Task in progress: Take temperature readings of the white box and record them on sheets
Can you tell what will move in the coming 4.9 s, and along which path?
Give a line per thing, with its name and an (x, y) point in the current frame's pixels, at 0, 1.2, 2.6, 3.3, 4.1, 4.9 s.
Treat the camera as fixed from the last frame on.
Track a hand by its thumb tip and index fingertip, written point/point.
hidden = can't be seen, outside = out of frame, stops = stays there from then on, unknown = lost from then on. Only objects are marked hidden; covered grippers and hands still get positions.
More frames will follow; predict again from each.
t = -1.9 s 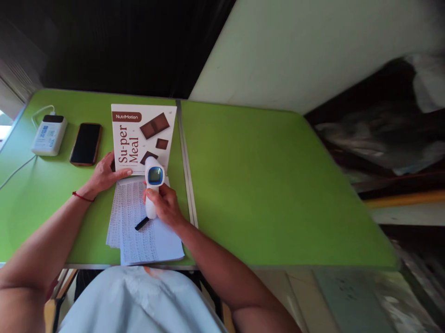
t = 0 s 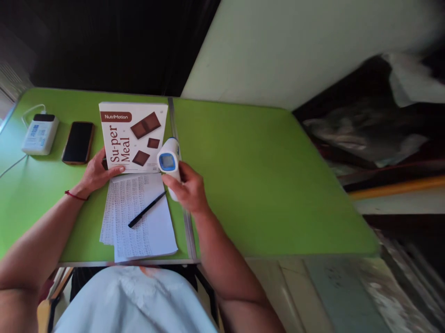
white and blue infrared thermometer: (170, 166) (174, 174) stops
black pen: (147, 210) (149, 193) (171, 189) (172, 188) stops
left hand: (126, 168)/(118, 153) (134, 187)/(116, 148) stops
right hand: (162, 175)/(167, 172) (165, 195)/(163, 195) (151, 184)/(153, 188) (152, 184)/(155, 188) (152, 182)/(156, 188) (156, 182)/(158, 188)

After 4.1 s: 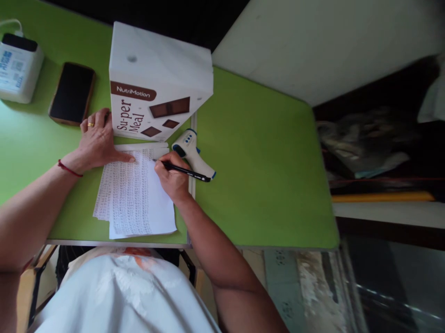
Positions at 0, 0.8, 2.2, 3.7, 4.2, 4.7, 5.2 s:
white and blue infrared thermometer: (191, 154) (191, 154) (191, 154) (168, 154) stops
black pen: (182, 170) (184, 169) (141, 192) (135, 191) stops
left hand: (135, 165)/(122, 114) (135, 164)/(121, 114) (127, 138)/(115, 100) unknown
right hand: (157, 160)/(160, 167) (160, 160)/(162, 167) (162, 173)/(151, 175) (157, 160)/(155, 169) stops

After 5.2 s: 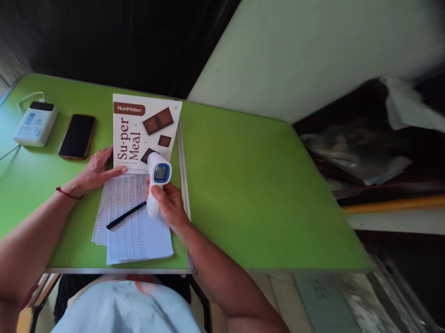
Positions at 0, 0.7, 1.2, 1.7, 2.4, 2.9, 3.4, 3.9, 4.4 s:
white and blue infrared thermometer: (158, 179) (157, 180) (158, 180) (187, 159) (182, 168) (185, 174) stops
black pen: (128, 214) (128, 214) (128, 214) (128, 214) (128, 214) (126, 210) (173, 194) (165, 194) (164, 194)
left hand: (128, 170)/(125, 156) (129, 170)/(126, 154) (130, 172)/(126, 153) (130, 171)/(127, 151) (123, 166)/(116, 148) (126, 178)/(118, 146) (131, 186)/(120, 143) stops
right hand: (149, 186)/(150, 194) (147, 186)/(149, 192) (147, 186)/(150, 192) (178, 170)/(187, 162) (175, 177)/(178, 167) (147, 200)/(144, 203) (152, 188)/(155, 188) (150, 188)/(152, 192) (149, 188)/(152, 193)

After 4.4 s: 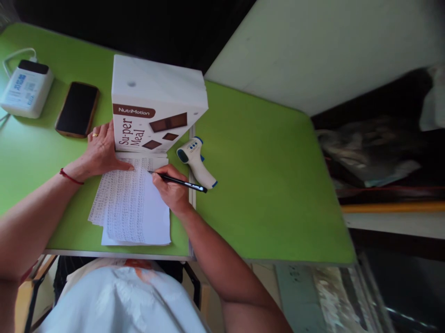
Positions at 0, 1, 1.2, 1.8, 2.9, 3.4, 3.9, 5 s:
white and blue infrared thermometer: (195, 161) (195, 161) (195, 161) (195, 161) (195, 161) (195, 161) (195, 161) (188, 154)
black pen: (178, 181) (182, 181) (181, 181) (181, 180) (183, 180) (184, 180) (187, 180) (150, 205)
left hand: (132, 171)/(122, 121) (133, 171)/(122, 122) (133, 171)/(123, 121) (133, 171)/(122, 123) (132, 170)/(123, 122) (132, 170)/(121, 122) (132, 170)/(122, 123) (124, 135)/(120, 118)
right hand: (153, 173)/(155, 178) (155, 173)/(157, 177) (156, 173)/(158, 178) (156, 172)/(159, 178) (158, 172)/(160, 177) (160, 172)/(162, 177) (161, 172)/(162, 177) (182, 162)/(192, 154)

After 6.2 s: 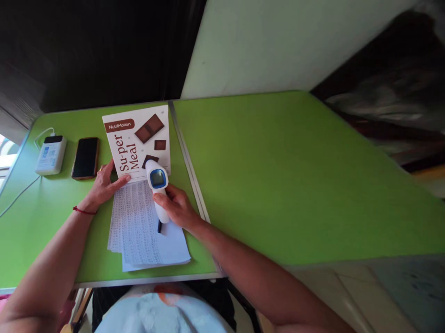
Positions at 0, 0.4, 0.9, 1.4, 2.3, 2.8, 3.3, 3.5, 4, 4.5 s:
white and blue infrared thermometer: (159, 185) (160, 186) (162, 185) (162, 184) (162, 184) (165, 183) (190, 166) (184, 171) (187, 179) (187, 179)
black pen: (160, 226) (160, 226) (160, 226) (160, 226) (160, 226) (160, 226) (160, 226) (160, 226) (160, 226) (179, 195)
right hand: (151, 195)/(158, 198) (153, 195)/(156, 198) (154, 193)/(159, 198) (155, 194)/(159, 198) (155, 193)/(160, 197) (159, 191)/(162, 196) (186, 179)/(191, 175) (183, 183)/(187, 178) (176, 186)/(169, 184) (170, 194)/(171, 196)

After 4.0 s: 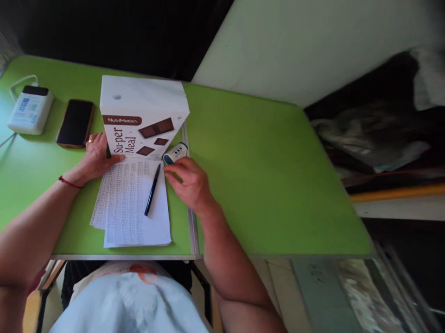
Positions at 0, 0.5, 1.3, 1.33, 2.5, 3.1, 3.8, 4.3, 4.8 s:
black pen: (153, 190) (175, 179) (178, 184) (178, 184) (176, 183) (181, 183) stops
left hand: (124, 157)/(118, 137) (131, 177)/(118, 131) stops
right hand: (167, 171)/(161, 168) (162, 178)/(162, 180) (152, 177)/(153, 180) (151, 177)/(153, 180) (152, 178)/(153, 180) (155, 177)/(155, 180) stops

